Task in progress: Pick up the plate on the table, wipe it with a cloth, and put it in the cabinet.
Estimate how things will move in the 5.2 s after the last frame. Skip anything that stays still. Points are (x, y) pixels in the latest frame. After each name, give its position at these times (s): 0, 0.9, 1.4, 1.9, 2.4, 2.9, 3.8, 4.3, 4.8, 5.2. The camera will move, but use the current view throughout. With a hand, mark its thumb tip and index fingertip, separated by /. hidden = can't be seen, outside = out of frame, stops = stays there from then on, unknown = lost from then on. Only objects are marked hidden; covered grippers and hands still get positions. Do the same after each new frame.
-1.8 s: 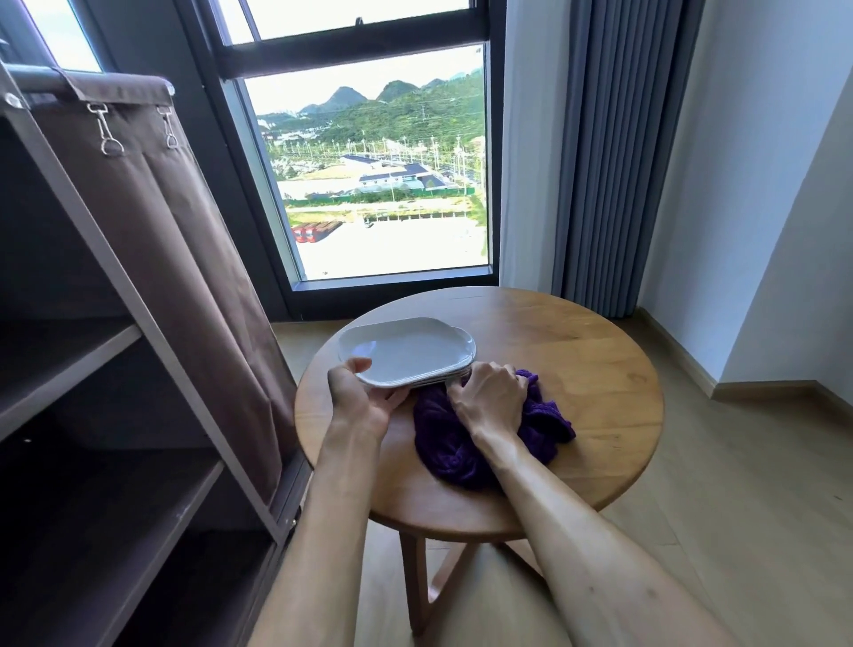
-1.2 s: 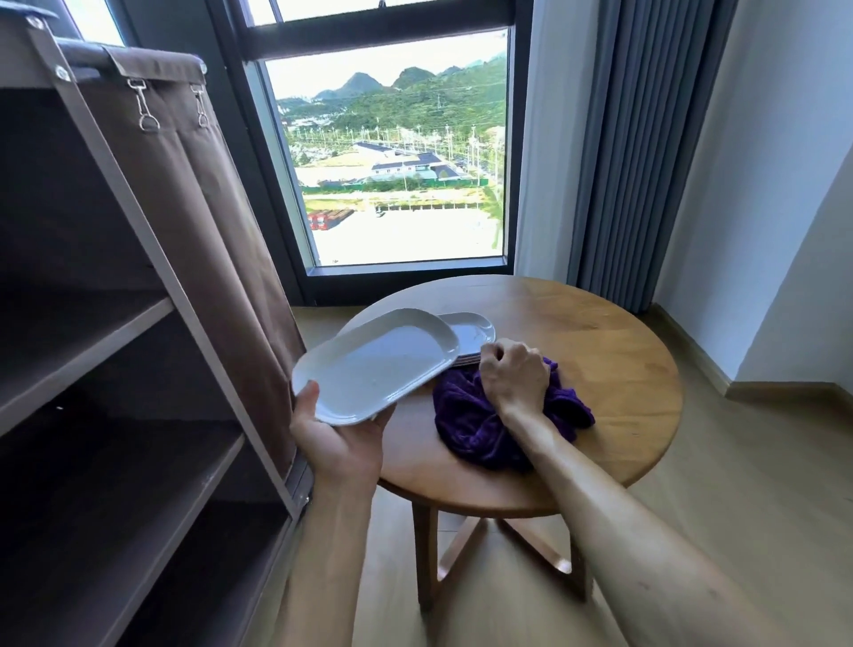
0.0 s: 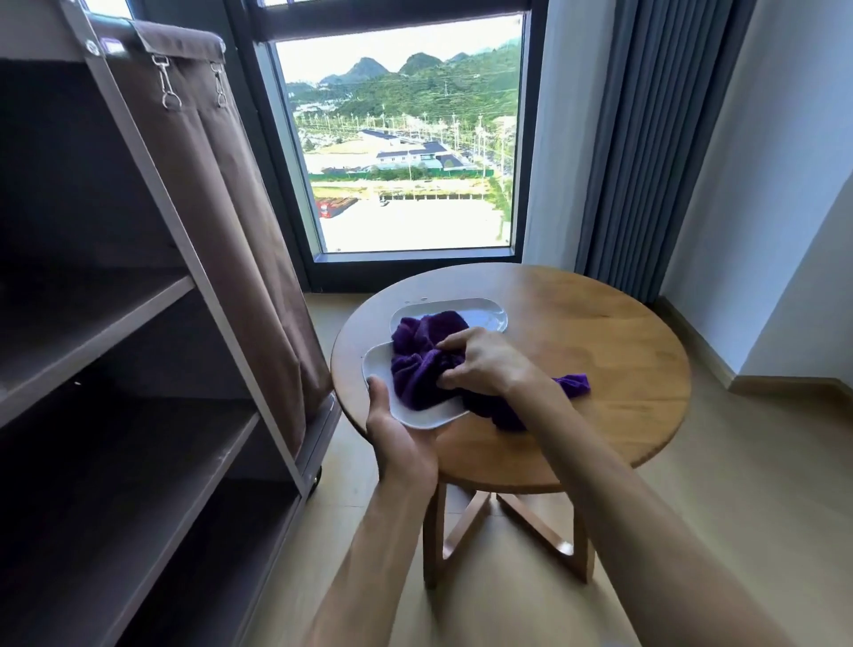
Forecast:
white oval plate: (413, 384) (393, 369) (415, 377) (415, 358) (434, 372) (455, 372) (429, 363) (378, 352) (420, 312) (475, 317)
purple cloth: (450, 368) (435, 398) (473, 359) (421, 365) (443, 382) (505, 345) (469, 379) (525, 358) (487, 352) (521, 349)
left hand: (373, 381)/(409, 360) (338, 363)/(387, 347) (366, 363)/(396, 350) (335, 344)/(389, 322) (341, 367)/(398, 349) (411, 356)/(427, 336) (412, 369)/(415, 348) (362, 368)/(342, 343) (382, 350)/(404, 336) (428, 338)/(415, 314)
right hand: (441, 383)/(433, 353) (401, 400)/(397, 382) (464, 336)/(465, 333) (393, 368)/(382, 355) (413, 399)/(423, 371) (496, 333)/(506, 314) (452, 389)/(468, 380) (514, 281)/(524, 293) (457, 331)/(468, 339) (503, 310)/(500, 315)

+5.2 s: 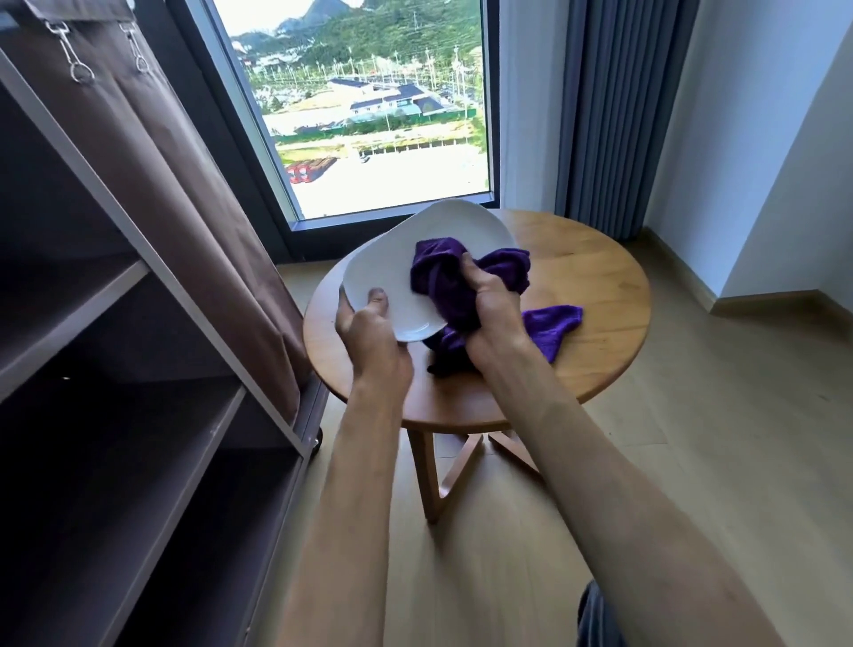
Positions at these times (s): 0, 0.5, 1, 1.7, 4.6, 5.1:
white oval plate: (424, 269) (438, 315) (423, 298) (372, 275) hidden hidden
purple cloth: (473, 296) (484, 270) (469, 246) (444, 311) (459, 331) (417, 331)
left hand: (380, 296)/(364, 273) (406, 343)/(423, 337) (429, 279)/(416, 267) (339, 263)/(408, 257) unknown
right hand: (450, 260)/(451, 265) (500, 195)/(483, 207) (460, 211)/(442, 226) (399, 308)/(380, 304) (402, 315)/(411, 309) (364, 314)/(362, 313)

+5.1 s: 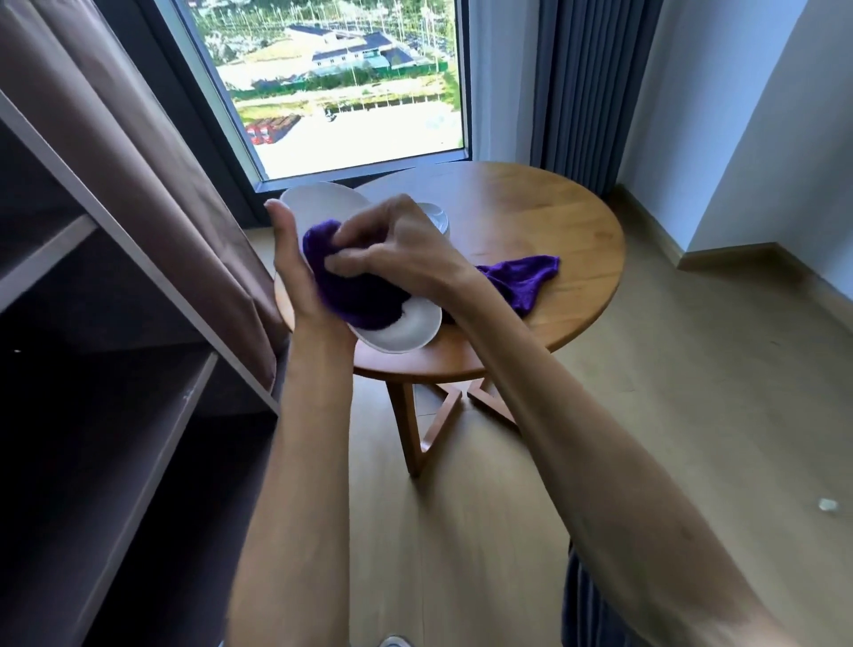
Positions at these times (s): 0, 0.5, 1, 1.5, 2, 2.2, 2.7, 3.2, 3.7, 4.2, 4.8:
white oval plate: hidden (375, 278) (394, 299) (313, 273) (308, 267) (306, 258) (363, 220) (392, 257) (290, 222) (242, 204) outside
purple cloth: (393, 277) (444, 275) (427, 268) (459, 291) (443, 267) (435, 257) (438, 249) (466, 176) (442, 289) (458, 271) (458, 271)
right hand: (337, 262)/(334, 259) (399, 253)/(398, 255) (338, 221)/(336, 225) (393, 268)/(395, 269) (377, 259)/(367, 241) (374, 255)/(423, 254) (419, 242)/(423, 240) (461, 144)/(439, 148) (455, 210)/(500, 200) (340, 207)/(348, 182) outside

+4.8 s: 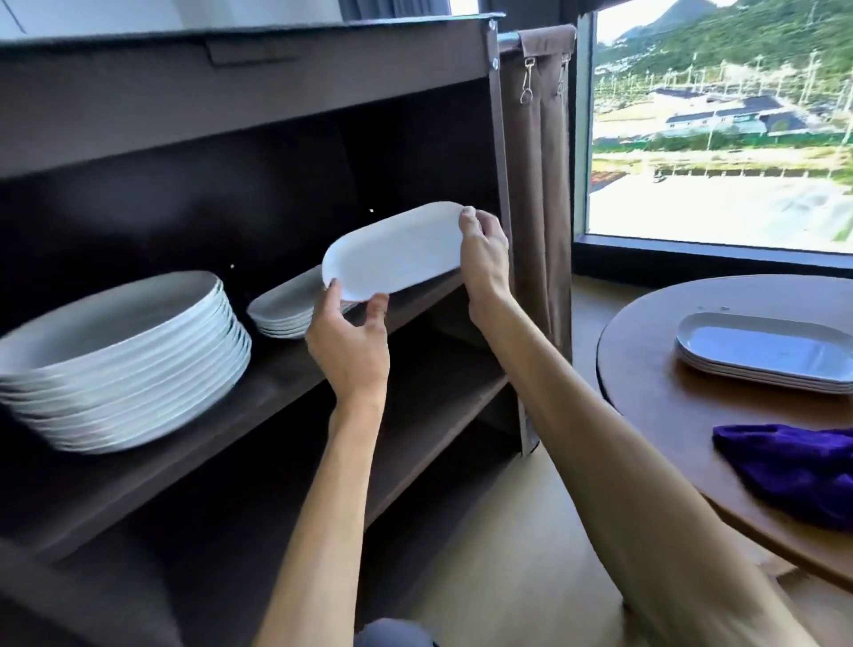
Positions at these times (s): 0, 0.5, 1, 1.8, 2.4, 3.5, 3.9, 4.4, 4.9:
white oval plate: (397, 251) (311, 273) (312, 279) (367, 277) hidden hidden hidden hidden hidden
white oval plate: (770, 347) (770, 347) (770, 347) (770, 347) (770, 347) (749, 343) (739, 355) (761, 365) (738, 331)
purple cloth: (797, 467) (797, 467) (797, 467) (797, 467) (797, 467) outside outside outside outside
left hand: (385, 292)/(350, 279) (300, 296)/(291, 300) (299, 300)/(293, 302) (634, 325)/(628, 312) (701, 348)/(680, 346) (710, 359)/(722, 335) (693, 354)/(695, 330) (719, 343)/(743, 333) (667, 319)/(701, 321)
right hand: (465, 210)/(461, 215) (357, 222)/(359, 242) (357, 241)/(356, 258) (706, 301)/(691, 310) outside outside outside (783, 313)/(802, 309) (714, 369)/(725, 365)

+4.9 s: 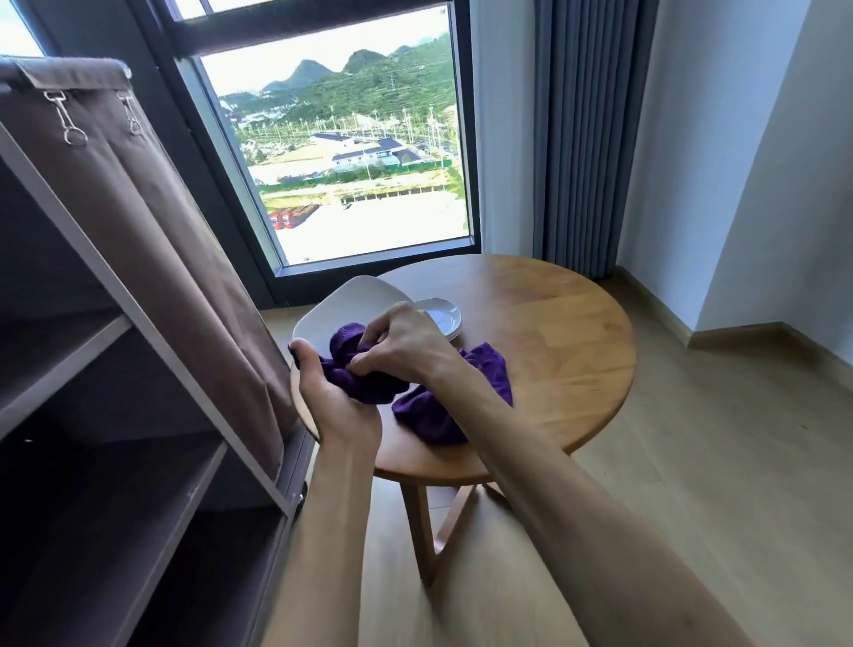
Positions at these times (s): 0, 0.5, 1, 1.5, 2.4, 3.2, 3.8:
white oval plate: (356, 327) (389, 353) (373, 321) (364, 350) (386, 343) (394, 364) (376, 359)
purple cloth: (420, 378) (436, 358) (412, 377) (450, 383) (428, 398) (416, 380) (444, 394)
left hand: (299, 339)/(334, 327) (343, 332)/(367, 318) (299, 303)/(368, 317) (321, 338)/(346, 330) (347, 331)/(386, 338) (332, 323)/(390, 318) (324, 349)/(353, 337)
right hand: (350, 368)/(355, 360) (418, 296)/(425, 294) (351, 357)/(348, 346) (415, 347)/(418, 347) (381, 380)/(379, 375) (360, 336)/(366, 328) (417, 362)/(418, 356)

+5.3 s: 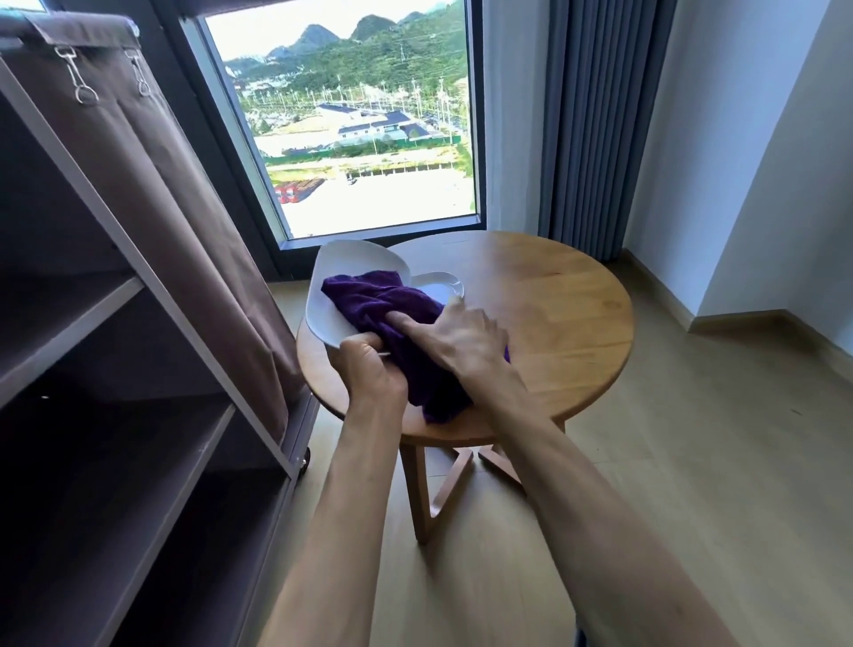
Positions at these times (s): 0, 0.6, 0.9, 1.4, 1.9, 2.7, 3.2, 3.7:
white oval plate: (357, 296) (403, 303) (386, 283) (385, 286) (408, 332) hidden hidden (445, 332)
purple cloth: (407, 334) (467, 307) (456, 312) (445, 317) (468, 296) hidden hidden hidden
left hand: (388, 345)/(374, 307) (393, 342)/(389, 305) (379, 312)/(351, 300) (393, 317)/(384, 293) (389, 336)/(379, 313) unknown
right hand: (388, 312)/(446, 316) (461, 286)/(468, 288) (438, 300)/(445, 301) (431, 311)/(433, 299) (450, 294)/(455, 289) unknown

